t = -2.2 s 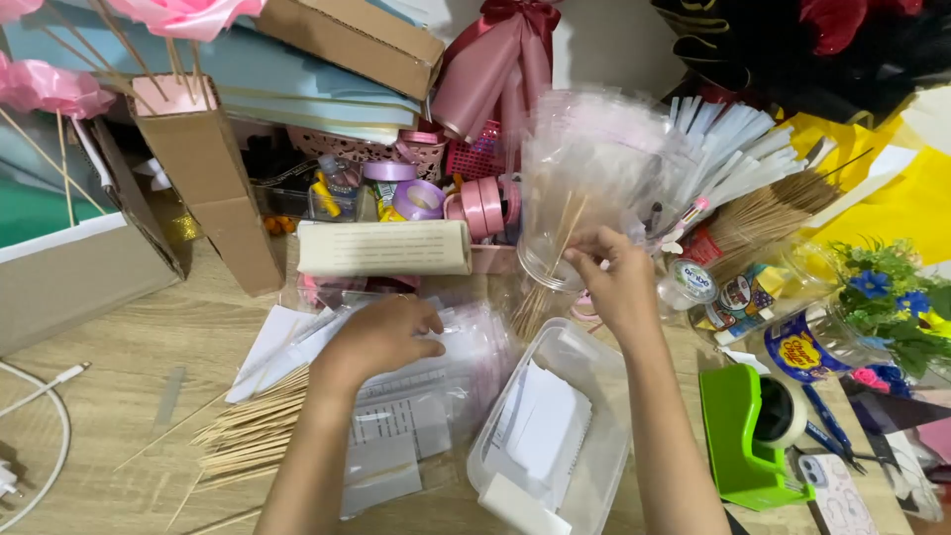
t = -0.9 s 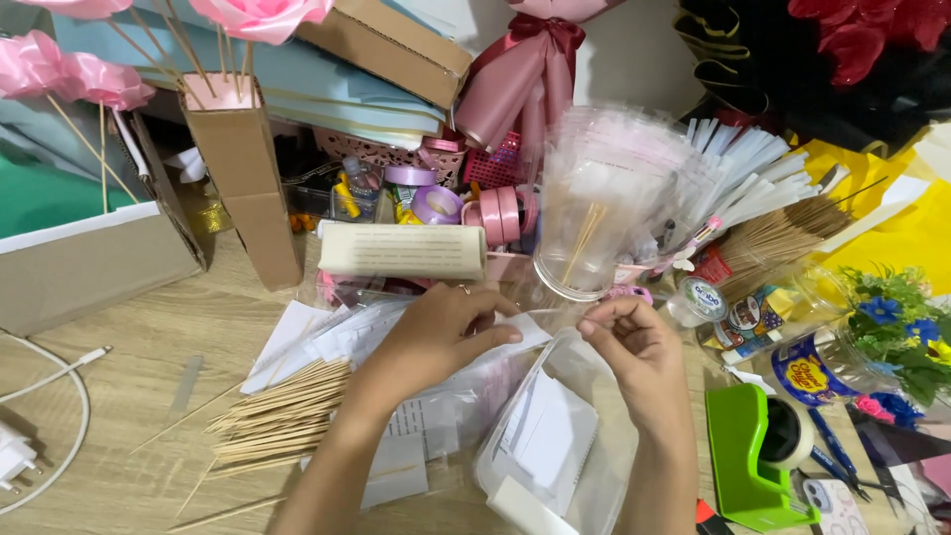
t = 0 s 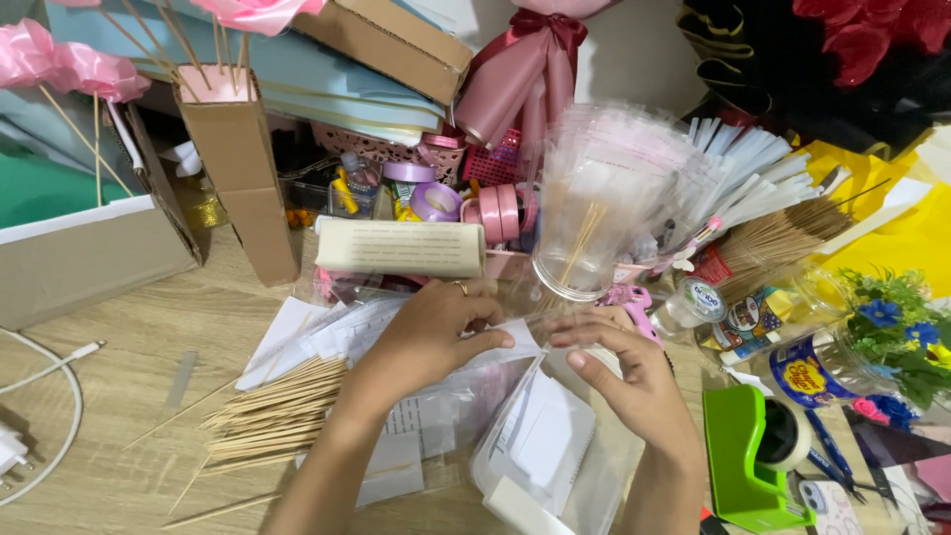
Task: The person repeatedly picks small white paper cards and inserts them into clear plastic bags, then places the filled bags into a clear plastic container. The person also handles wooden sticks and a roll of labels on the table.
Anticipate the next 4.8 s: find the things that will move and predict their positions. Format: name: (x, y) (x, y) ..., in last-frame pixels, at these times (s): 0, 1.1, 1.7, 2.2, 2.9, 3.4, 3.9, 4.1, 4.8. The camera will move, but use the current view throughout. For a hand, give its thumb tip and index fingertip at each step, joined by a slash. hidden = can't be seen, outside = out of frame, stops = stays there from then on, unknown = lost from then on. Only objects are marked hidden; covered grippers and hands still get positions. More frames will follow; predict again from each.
clear plastic sleeve on a wooden stick: (520, 336) (451, 176) (588, 361) (862, 254) (626, 208) hidden hidden hidden hidden
white paper card: (502, 342) (597, 410) (544, 431) stops
clear plastic sleeve on a wooden stick: hidden hidden hidden hidden hidden (442, 334) (456, 308) (522, 328) (536, 336)
white paper card with printed grid: hidden hidden hidden hidden hidden (435, 337) (441, 316) (492, 342) (510, 340)
left hand: (515, 338)/(494, 338) (400, 260)/(390, 266) (587, 385)/(575, 382) (150, 223)/(163, 208) (480, 367)/(463, 343) (450, 349)/(458, 362) (486, 291)/(493, 291) (532, 311)/(537, 306) (538, 349)/(510, 340)
right hand: (568, 354)/(552, 346) (675, 358)/(651, 368) (603, 366)/(599, 361) (917, 239)/(906, 234) (641, 243)/(679, 196) (773, 325)/(787, 292) (660, 321)/(657, 288) (556, 356)/(561, 308) (606, 344)/(607, 343)

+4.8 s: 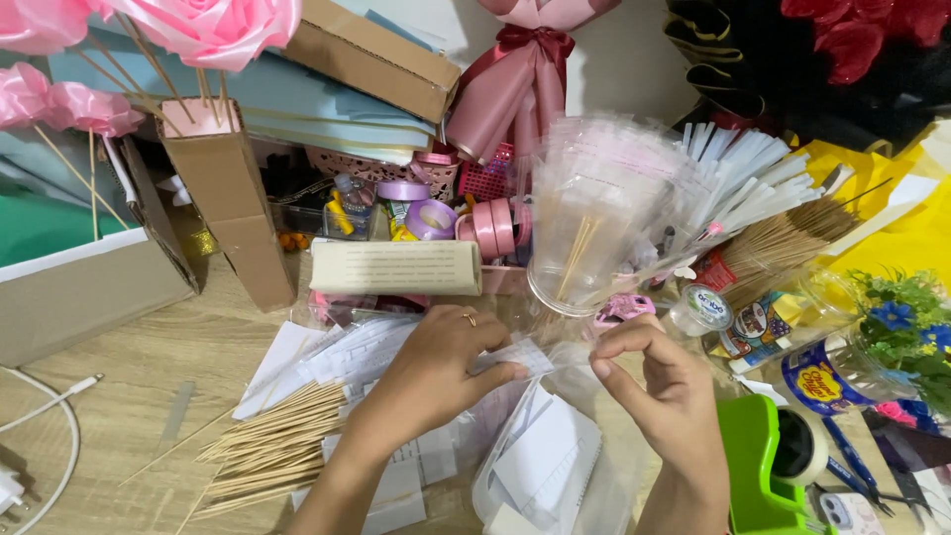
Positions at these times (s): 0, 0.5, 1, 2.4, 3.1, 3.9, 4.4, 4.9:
clear plastic sleeve on a wooden stick: (528, 357) (520, 365) (486, 370) (629, 283) (838, 337) (627, 203) (573, 231) (573, 231)
white paper card with printed grid: (502, 361) (499, 367) (530, 367) (544, 458) stops
clear plastic sleeve on a wooden stick: hidden hidden hidden hidden hidden hidden (431, 345) (459, 371)
white paper card: hidden hidden hidden hidden hidden hidden (424, 350) (461, 373)
left hand: (529, 371)/(502, 361) (518, 376)/(496, 375) (504, 385)/(482, 382) (556, 376)/(554, 383) (432, 331)/(448, 335) (452, 358)/(459, 346) (454, 356)/(451, 367) (460, 358)/(455, 358)
right hand: (599, 363)/(600, 362) (561, 392)/(540, 376) (610, 389)/(591, 367) (552, 387)/(555, 359) (757, 349)/(755, 337) (608, 262)/(613, 259) (617, 308)/(632, 265) (596, 414)/(575, 399)

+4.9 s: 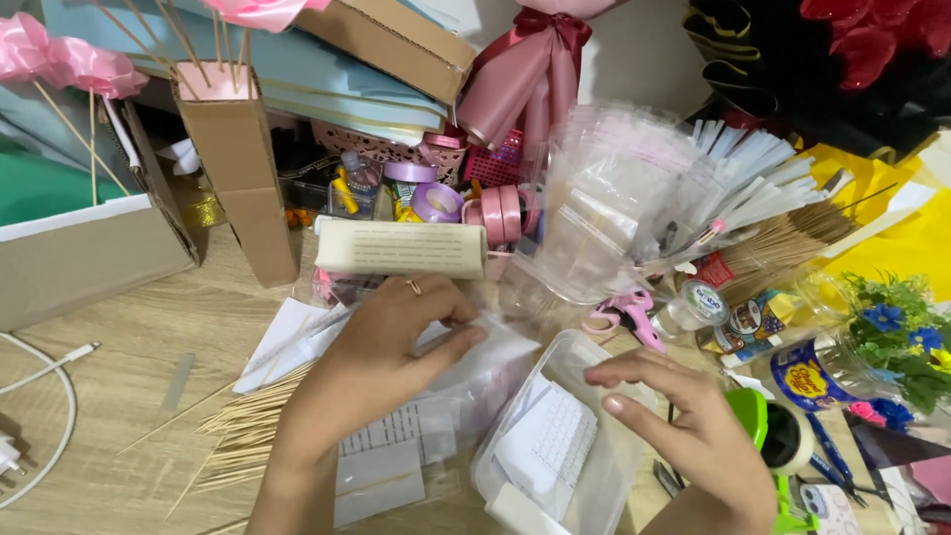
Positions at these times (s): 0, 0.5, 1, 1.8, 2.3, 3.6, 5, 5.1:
clear plastic sleeve on a wooden stick: (475, 349) (505, 388) (505, 365) (478, 359) (426, 259) (841, 165) (766, 106) (783, 87)
white paper card: (475, 352) (492, 394) (494, 368) (539, 360) (572, 435) (551, 452) stops
left hand: (478, 336)/(471, 336) (504, 374)/(488, 380) (512, 356)/(485, 356) (483, 369)/(472, 355) (420, 272)/(413, 284) (533, 335)/(527, 335) (477, 337)/(471, 307) (476, 336)/(471, 304)
right hand: (607, 397)/(586, 382) (607, 391)/(634, 302) (575, 366)/(562, 363) (633, 366)/(613, 347) (623, 379)/(608, 392) (797, 190)/(775, 203) (738, 147)/(730, 138) (746, 128)/(738, 121)

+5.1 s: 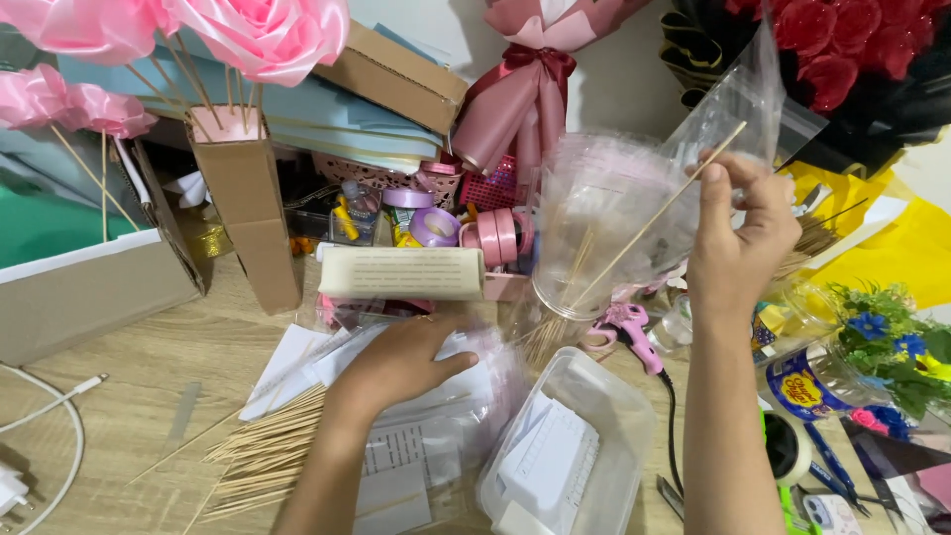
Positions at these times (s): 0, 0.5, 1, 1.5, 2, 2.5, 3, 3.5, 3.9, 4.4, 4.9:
clear plastic sleeve on a wooden stick: (736, 126) (610, 217) (563, 276) stops
clear plastic sleeve on a wooden stick: hidden hidden (431, 341) (426, 336) (557, 355) (534, 400) (501, 387) (496, 399) (431, 347) (487, 412) (436, 423)
white paper card: hidden hidden (423, 346) (420, 341) (563, 360) (528, 407) (491, 395) (503, 402) (610, 399) (533, 461) (533, 461)
left hand: (473, 357)/(467, 327) (448, 382)/(437, 373) (459, 382)/(452, 376) (423, 315)/(425, 321) (576, 390)/(562, 396) (539, 379)/(520, 374) (505, 372)/(490, 373) (507, 400)/(487, 401) (436, 351)/(433, 363) (504, 356)/(504, 348) (304, 255)/(338, 223)
right hand: (712, 158)/(705, 152) (594, 247)/(598, 259) (576, 305)/(596, 244) (662, 359)/(666, 324) (579, 393)/(583, 343) (596, 369)/(595, 349) (593, 379)/(586, 374) (559, 415)/(534, 394) (705, 371)/(682, 371) (516, 451)/(508, 367) (461, 438)/(419, 379)

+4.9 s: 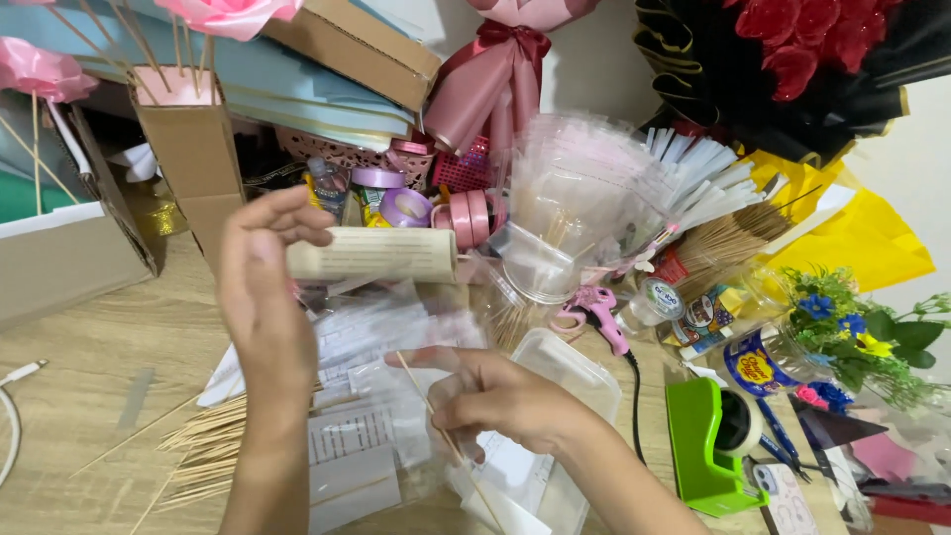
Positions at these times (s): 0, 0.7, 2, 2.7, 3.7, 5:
clear plastic sleeve on a wooden stick: (409, 409) (662, 81) (574, 211) hidden hidden hidden
clear plastic sleeve on a wooden stick: hidden hidden (395, 326) (487, 368) (473, 376) (460, 343)
white paper card: hidden hidden (389, 330) (466, 371) (466, 381) (511, 438)
left hand: (264, 233)/(303, 199) (277, 228)/(295, 200) (410, 311)/(420, 316) (453, 369)/(439, 376) (463, 371)/(445, 393) (460, 356)/(458, 358)
right hand: (434, 422)/(391, 364) (602, 184)/(601, 165) (588, 319)/(601, 266) (574, 385)/(538, 366) (513, 407)/(490, 390) (563, 401)/(551, 334)

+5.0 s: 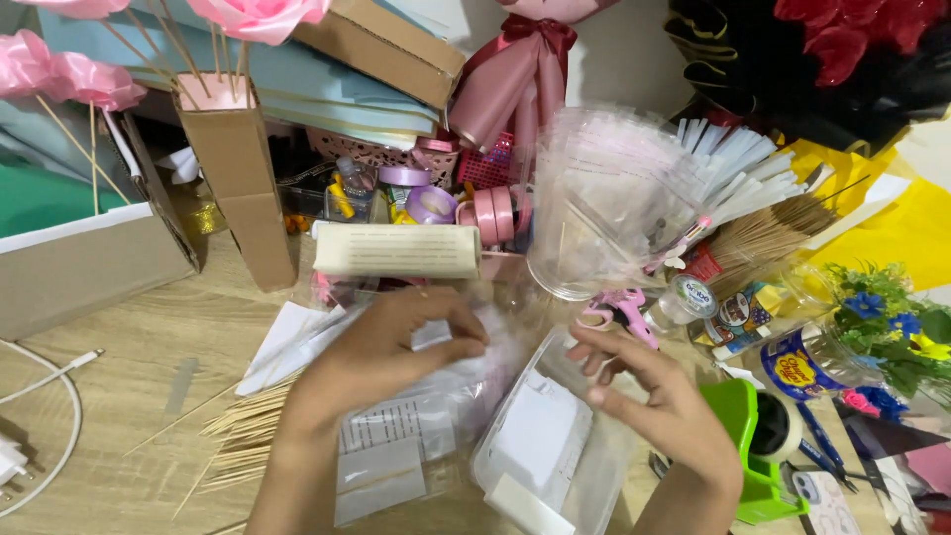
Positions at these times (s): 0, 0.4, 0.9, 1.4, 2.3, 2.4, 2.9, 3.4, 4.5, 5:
clear plastic sleeve on a wooden stick: (483, 334) (656, 311) (752, 104) (754, 118) (605, 201) (598, 199) hidden hidden hidden hidden
clear plastic sleeve on a wooden stick: hidden hidden hidden hidden (423, 331) (422, 329) (433, 323) (490, 360) (477, 368) (447, 343)
white paper card: hidden hidden hidden hidden (416, 336) (415, 334) (426, 328) (477, 361) (496, 368) (605, 369)
left hand: (483, 348)/(481, 349) (491, 384)/(498, 344) (451, 333)/(438, 317) (453, 331)/(435, 322) (455, 342)/(450, 341) (450, 333)/(431, 342) (449, 331)/(434, 328) (476, 360)/(464, 359) (475, 383)/(463, 381) (418, 350)/(416, 359)
right hand: (586, 395)/(574, 328) (596, 342)/(577, 345) (677, 164)/(662, 186) (655, 195)/(649, 200) (559, 280)/(573, 249) (566, 267)/(578, 252) (684, 313)/(703, 298) (574, 386)/(576, 386) (553, 394)/(532, 377) (708, 381)/(679, 380)

